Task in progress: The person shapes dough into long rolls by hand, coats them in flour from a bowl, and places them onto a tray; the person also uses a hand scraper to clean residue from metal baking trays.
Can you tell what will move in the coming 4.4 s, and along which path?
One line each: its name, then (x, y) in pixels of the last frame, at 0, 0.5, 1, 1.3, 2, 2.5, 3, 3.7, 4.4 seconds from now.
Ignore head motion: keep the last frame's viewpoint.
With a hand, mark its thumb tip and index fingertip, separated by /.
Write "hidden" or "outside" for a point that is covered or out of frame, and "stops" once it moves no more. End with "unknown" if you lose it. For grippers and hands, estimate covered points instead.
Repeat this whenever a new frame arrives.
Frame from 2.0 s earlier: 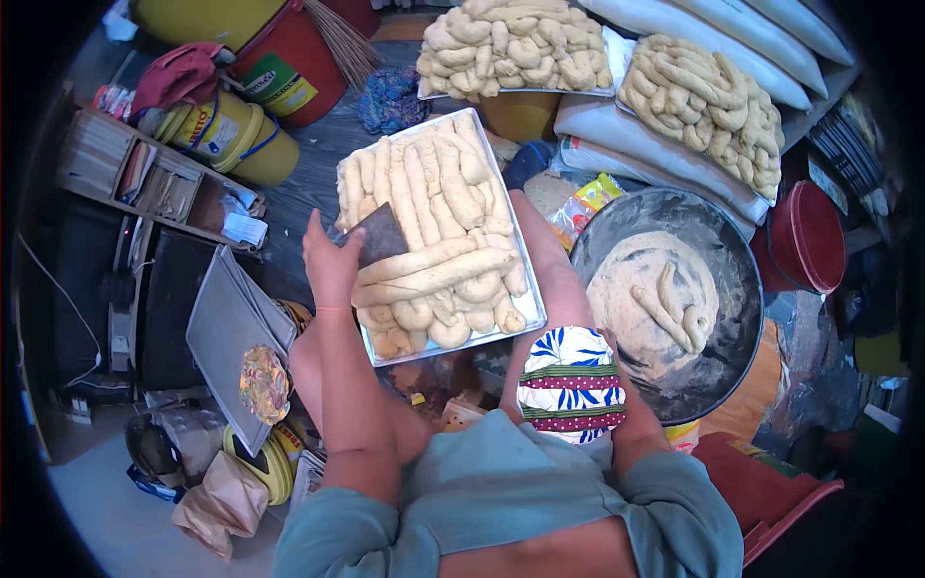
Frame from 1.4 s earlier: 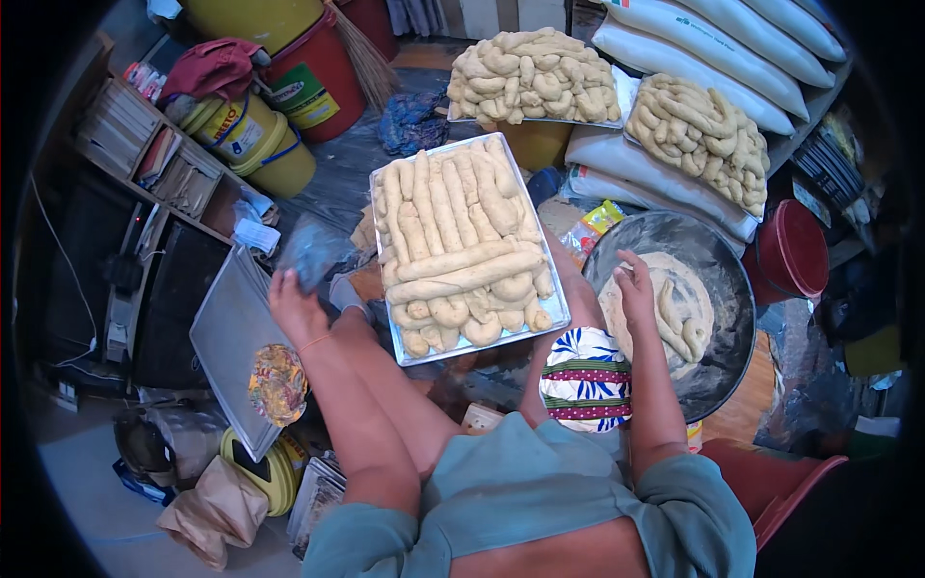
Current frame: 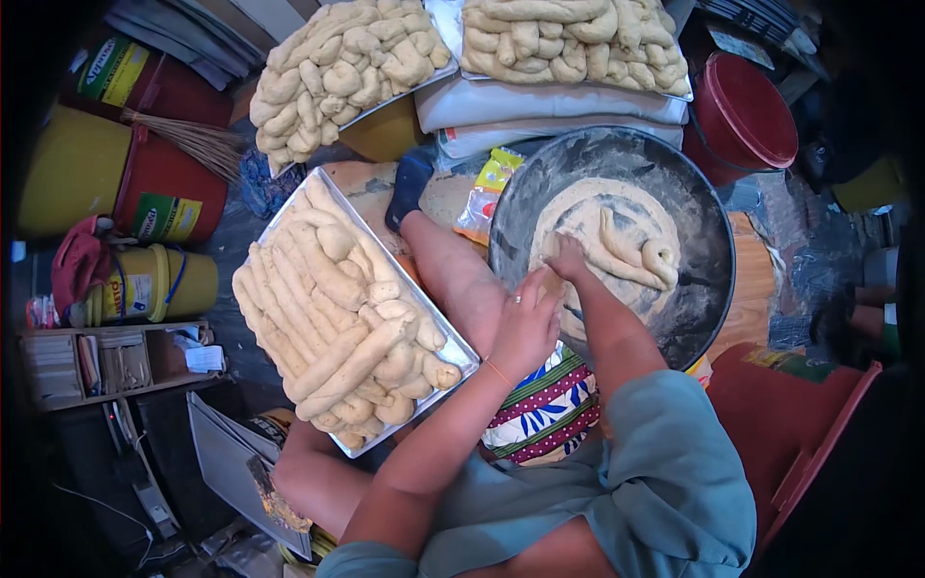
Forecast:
long dough roll: (636, 251) (636, 251) (636, 251) (635, 260) (592, 288) (561, 306) (540, 276) (588, 339) (585, 335)
right hand: (542, 262)/(556, 235) (595, 345)/(588, 337) (673, 252)/(680, 248) (631, 283)/(651, 275) (554, 303)/(561, 276) (561, 327)/(561, 315) (538, 289)/(544, 259) (590, 328)/(587, 321) (591, 310)/(600, 291)

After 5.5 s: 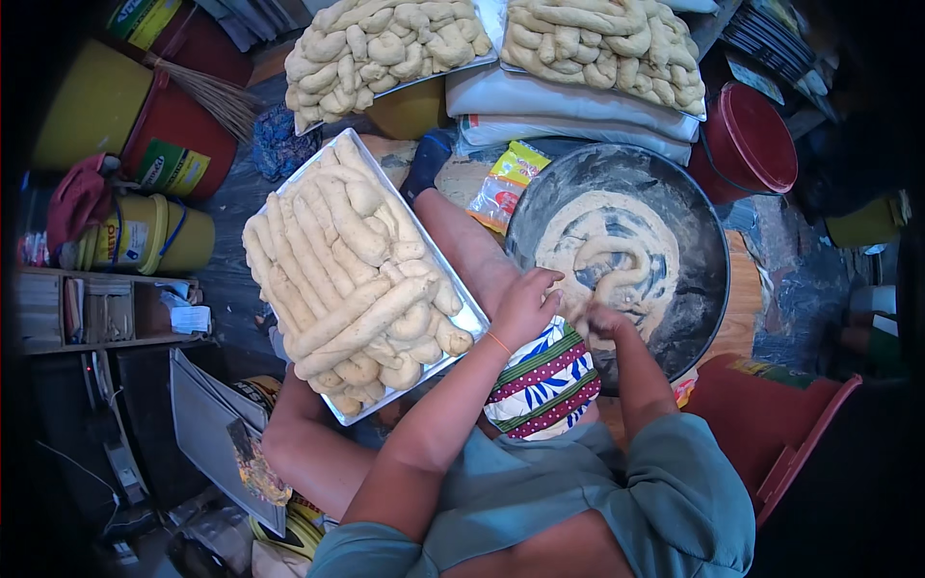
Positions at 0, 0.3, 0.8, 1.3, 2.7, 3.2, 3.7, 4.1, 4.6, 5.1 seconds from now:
long dough roll: (581, 318) (591, 297) (558, 298) hidden hidden hidden hidden (573, 280) (606, 246) (651, 248)
left hand: (551, 295)/(553, 279) (548, 294)/(550, 278) (542, 294)/(544, 278) (546, 293)/(548, 277) (541, 294)/(543, 280) (544, 295)/(547, 280) (547, 294)/(547, 280) (569, 286)/(555, 258) (670, 295)/(659, 282) (719, 304)/(701, 256)
right hand: (576, 317)/(572, 313) (594, 258)/(593, 252) (538, 326)/(552, 307) (548, 335)/(561, 318) unknown

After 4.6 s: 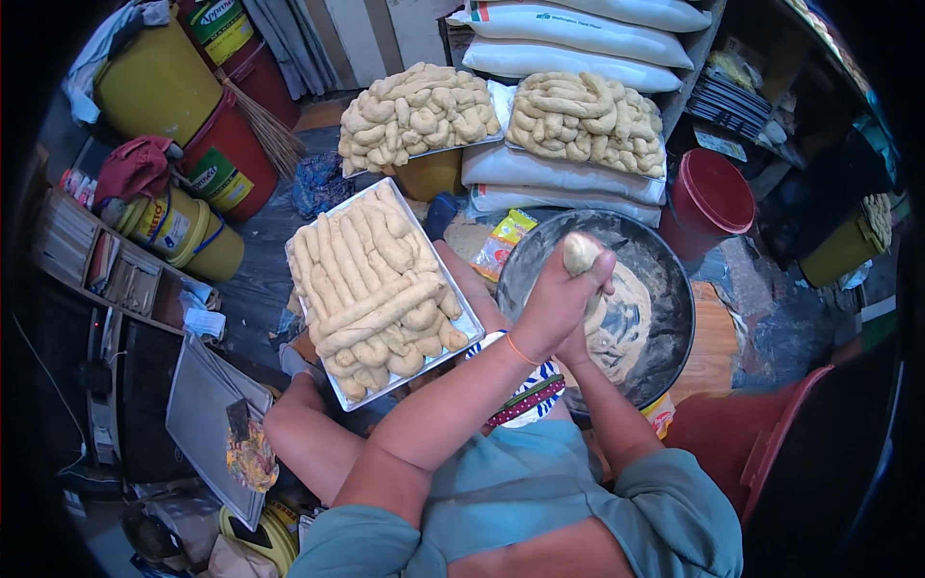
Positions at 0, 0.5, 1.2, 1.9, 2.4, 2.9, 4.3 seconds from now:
long dough roll: (582, 264) (606, 249) (598, 254) (583, 212) (515, 252) (560, 247) (542, 298)
long dough roll: hidden hidden hidden hidden (557, 278) (601, 240) (586, 275)
left hand: (610, 262)/(604, 258) (638, 255)/(620, 226) (623, 322)/(605, 278) (642, 269)/(621, 228) (548, 253)/(551, 248) (559, 238)/(568, 184) (577, 308)/(582, 298)
right hand: (544, 329)/(553, 312) (553, 301)/(562, 277) (593, 278)/(605, 251) (562, 294)/(565, 256) (558, 296)/(558, 284) (568, 298)/(576, 283) (581, 305)/(579, 270)

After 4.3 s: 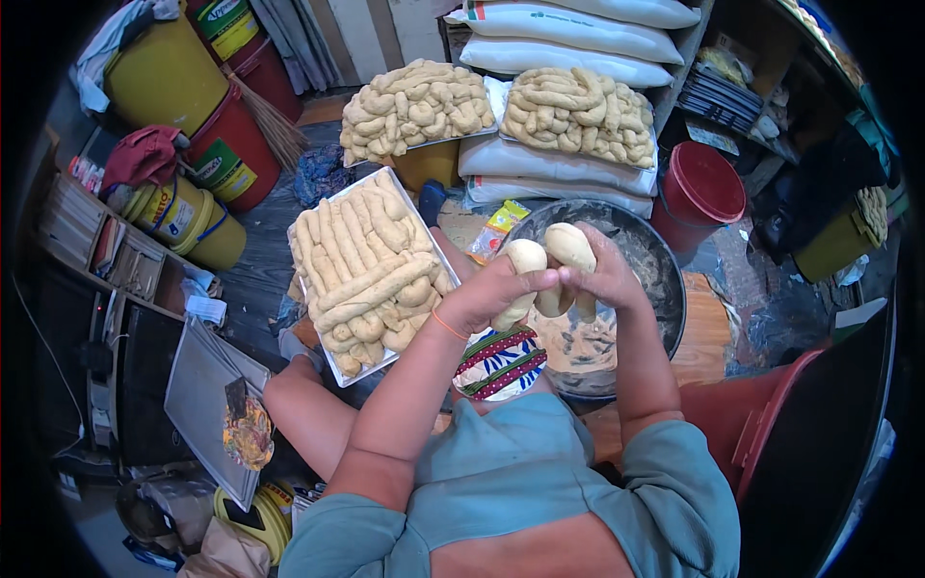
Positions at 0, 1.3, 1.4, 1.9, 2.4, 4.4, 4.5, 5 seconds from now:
long dough roll: (523, 266) (507, 228) (499, 220) (526, 267) (543, 283) (288, 263) (273, 260) (312, 252)
long dough roll: (569, 251) (545, 210) (541, 202) (564, 260) (579, 290) (347, 263) (341, 260) (352, 257)
left hand: (555, 273)/(562, 267) (546, 265)/(545, 225) (534, 255)/(536, 219) (574, 309)/(564, 277) (587, 316)/(585, 273) (328, 267)/(323, 242) (311, 260)/(300, 233) (277, 270)/(284, 261)
right hand: (561, 273)/(560, 243) (536, 324)/(540, 295) (539, 345)/(538, 317) (523, 313)/(520, 283) (583, 344)/(583, 331) (368, 248)/(352, 223) (339, 267)/(319, 237) (367, 226)/(364, 209)

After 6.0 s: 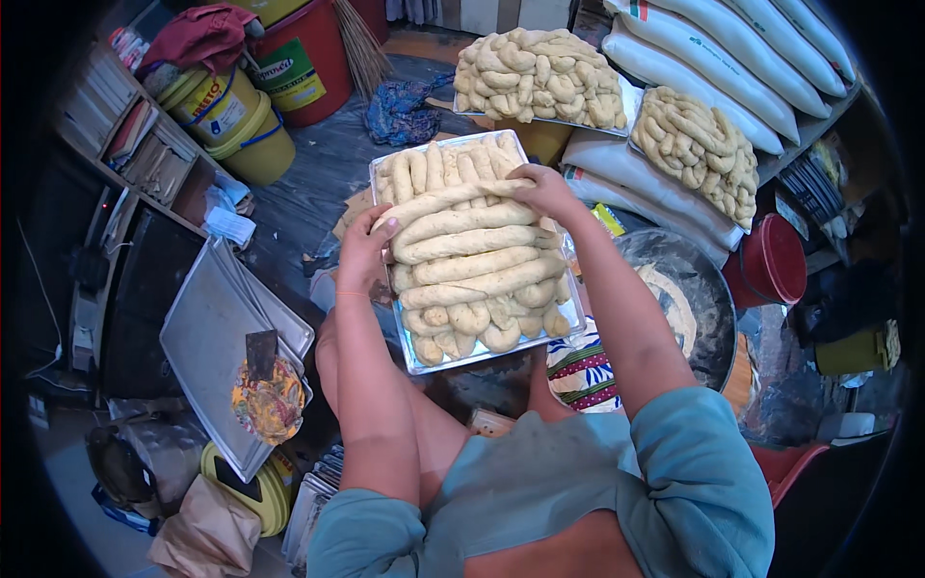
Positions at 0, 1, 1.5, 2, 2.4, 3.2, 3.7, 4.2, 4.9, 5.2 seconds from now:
long dough roll: (448, 197) (451, 208) (466, 205) stops
long dough roll: hidden (647, 293) (647, 293) (647, 293) (647, 293) (647, 293) (617, 284) (620, 300) (614, 297) (643, 313)
left hand: (393, 222)/(389, 208) (423, 228)/(405, 213) (443, 236)/(427, 203) (554, 260)/(544, 214) (636, 326)/(631, 308) (622, 309)/(618, 297) (620, 308)/(617, 296) unknown
right hand: (514, 190)/(511, 178) (480, 213)/(484, 200) (495, 217)/(494, 193) (650, 334)/(653, 330) (574, 370)/(585, 372) (644, 302)/(641, 296) (586, 319)/(598, 307) (611, 348)/(628, 337) (579, 374)/(591, 359) (610, 363)/(615, 338)

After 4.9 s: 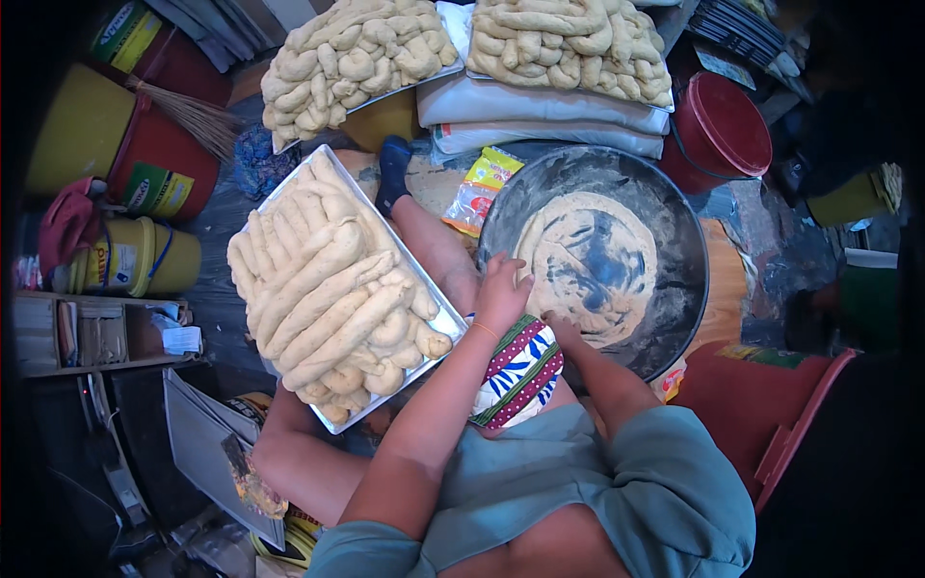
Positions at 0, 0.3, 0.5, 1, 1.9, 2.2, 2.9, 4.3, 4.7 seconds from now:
long dough roll: (526, 257) (540, 289) (601, 325) (704, 528) (733, 561) (744, 549) (734, 485) (682, 416) hidden
left hand: (529, 279)/(521, 263) (537, 290)/(530, 262) (584, 309)/(587, 256) (636, 275)/(637, 225) (624, 244)/(615, 188) (674, 320)/(641, 252) (688, 290)/(679, 259) (611, 343)/(599, 288) (668, 352)/(615, 200)
right hand: (536, 339)/(546, 316) (552, 330)/(550, 298) (584, 310)/(576, 277) (633, 322)/(663, 253) (650, 338)/(659, 243) (708, 254)/(703, 174) (558, 324)/(563, 290) (607, 297)/(622, 286) (557, 334)/(557, 309)

